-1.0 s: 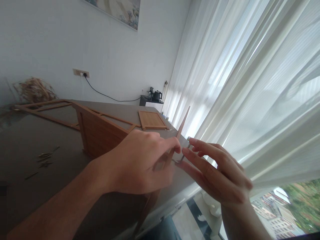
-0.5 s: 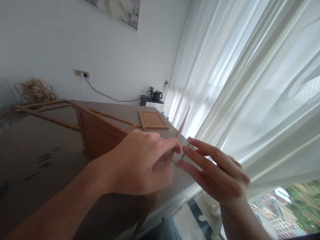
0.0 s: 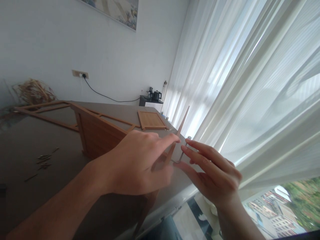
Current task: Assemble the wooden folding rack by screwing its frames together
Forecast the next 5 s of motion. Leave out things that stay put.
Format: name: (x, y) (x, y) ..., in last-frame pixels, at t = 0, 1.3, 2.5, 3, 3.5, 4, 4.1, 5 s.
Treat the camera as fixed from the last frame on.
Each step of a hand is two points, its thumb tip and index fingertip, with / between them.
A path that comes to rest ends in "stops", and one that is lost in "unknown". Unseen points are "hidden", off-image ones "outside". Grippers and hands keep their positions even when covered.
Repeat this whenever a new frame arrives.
wooden side frame with attached shelf panel: (160, 162) (170, 155) (177, 160) (178, 163) (169, 165) stops
small metal hex key: (182, 155) (181, 156) hidden (182, 168) (177, 160) (180, 160) (180, 160) (175, 162)
left hand: (169, 166)/(179, 150) (170, 165)/(182, 146) (173, 165)/(175, 144) (176, 188)/(173, 151) (166, 184)/(171, 151) stops
right hand: (180, 162)/(183, 150) (179, 164)/(181, 152) (190, 195)/(187, 195) (186, 174)/(185, 171) (184, 165)/(179, 162) (192, 168)/(182, 166) (191, 170)/(183, 168) (183, 163)/(180, 158)

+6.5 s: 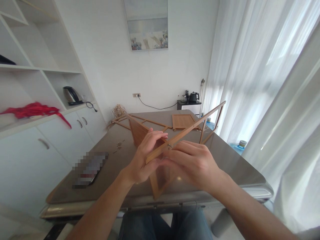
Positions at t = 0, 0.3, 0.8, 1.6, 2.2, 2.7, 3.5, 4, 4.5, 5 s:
wooden side frame with attached shelf panel: (163, 148) (162, 150) (162, 150) (164, 149) (164, 148) (164, 148) (172, 146) (172, 147) (172, 146) (170, 148)
small metal hex key: (170, 148) (171, 146) (172, 142) (175, 143) (176, 142) (177, 141) (182, 144) (182, 145) (182, 146) hidden
left hand: (163, 160)/(168, 136) (162, 161)/(168, 136) (162, 161)/(168, 136) (162, 161)/(169, 135) (162, 161)/(168, 136) (163, 160)/(169, 137) (171, 153)/(184, 140) (170, 153)/(183, 139) (169, 152)/(180, 134) (136, 158)/(143, 148)
right hand: (164, 159)/(166, 158) (168, 139)/(170, 143) (176, 148)/(171, 135) (176, 148)/(178, 132) (174, 148)/(180, 133) (175, 148)/(183, 133) (179, 150)/(186, 136) (178, 150)/(186, 140) (178, 150)/(186, 140) (185, 153)/(178, 149)

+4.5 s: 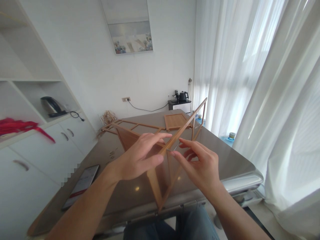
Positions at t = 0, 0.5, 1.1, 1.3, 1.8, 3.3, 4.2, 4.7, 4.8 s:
wooden side frame with attached shelf panel: (166, 149) (163, 152) (165, 150) (162, 151) (153, 141) stops
small metal hex key: (175, 147) hidden hidden hidden hidden (161, 187) (162, 193) (161, 191) (161, 190)
left hand: (163, 156)/(172, 136) (129, 167)/(136, 156) (166, 200)/(165, 190) (163, 198)/(164, 193) (151, 185)/(150, 185) (147, 187)/(147, 188) (146, 188)/(148, 191) (145, 190)/(147, 192) (144, 191)/(148, 192)
right hand: (172, 153)/(179, 141) (179, 155)/(172, 152) (195, 185)/(194, 188) (194, 201)/(191, 205) (174, 191)/(169, 190) (165, 188)/(169, 197) (167, 205)/(160, 187) (152, 205)/(166, 199) (153, 199)/(166, 199)

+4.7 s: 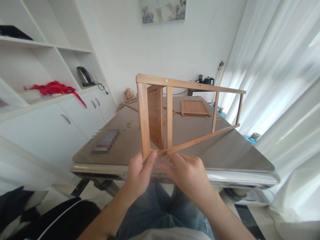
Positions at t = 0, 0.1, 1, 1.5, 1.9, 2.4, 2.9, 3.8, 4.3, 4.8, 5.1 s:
small metal hex key: (168, 156) (168, 156) (168, 152) (167, 147) (171, 150) (169, 154) (170, 156) hidden hidden hidden (167, 153)
right hand: (159, 162)/(171, 164) (160, 159)/(171, 164) (167, 145)/(170, 160) (176, 154)/(166, 149) (174, 154)/(174, 149) (171, 156)/(171, 163) (168, 164)/(170, 161) (158, 166)/(168, 159) (162, 152)/(171, 165) (163, 149)/(166, 154) (166, 147)/(168, 152)

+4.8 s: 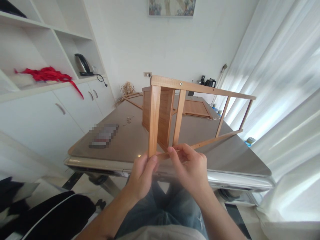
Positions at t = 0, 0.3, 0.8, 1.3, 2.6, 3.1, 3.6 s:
wooden side frame with attached shelf panel: (179, 117) (179, 117) (180, 117) (180, 118) (167, 138) (166, 135) (171, 128)
left hand: (155, 155)/(161, 157) (155, 155)/(161, 158) (155, 156)/(160, 159) (155, 157)/(161, 159) (151, 164)/(152, 162) (137, 156)/(136, 157) (144, 149)/(134, 138)
right hand: (170, 149)/(171, 154) (172, 147)/(172, 152) (178, 144)/(176, 156) (180, 148)/(180, 148) unknown

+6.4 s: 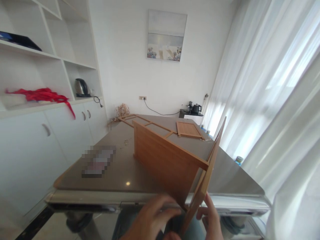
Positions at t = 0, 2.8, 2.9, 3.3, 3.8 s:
wooden ladder-like side frame: (149, 125) (149, 125) (149, 125) (147, 119) (145, 112)

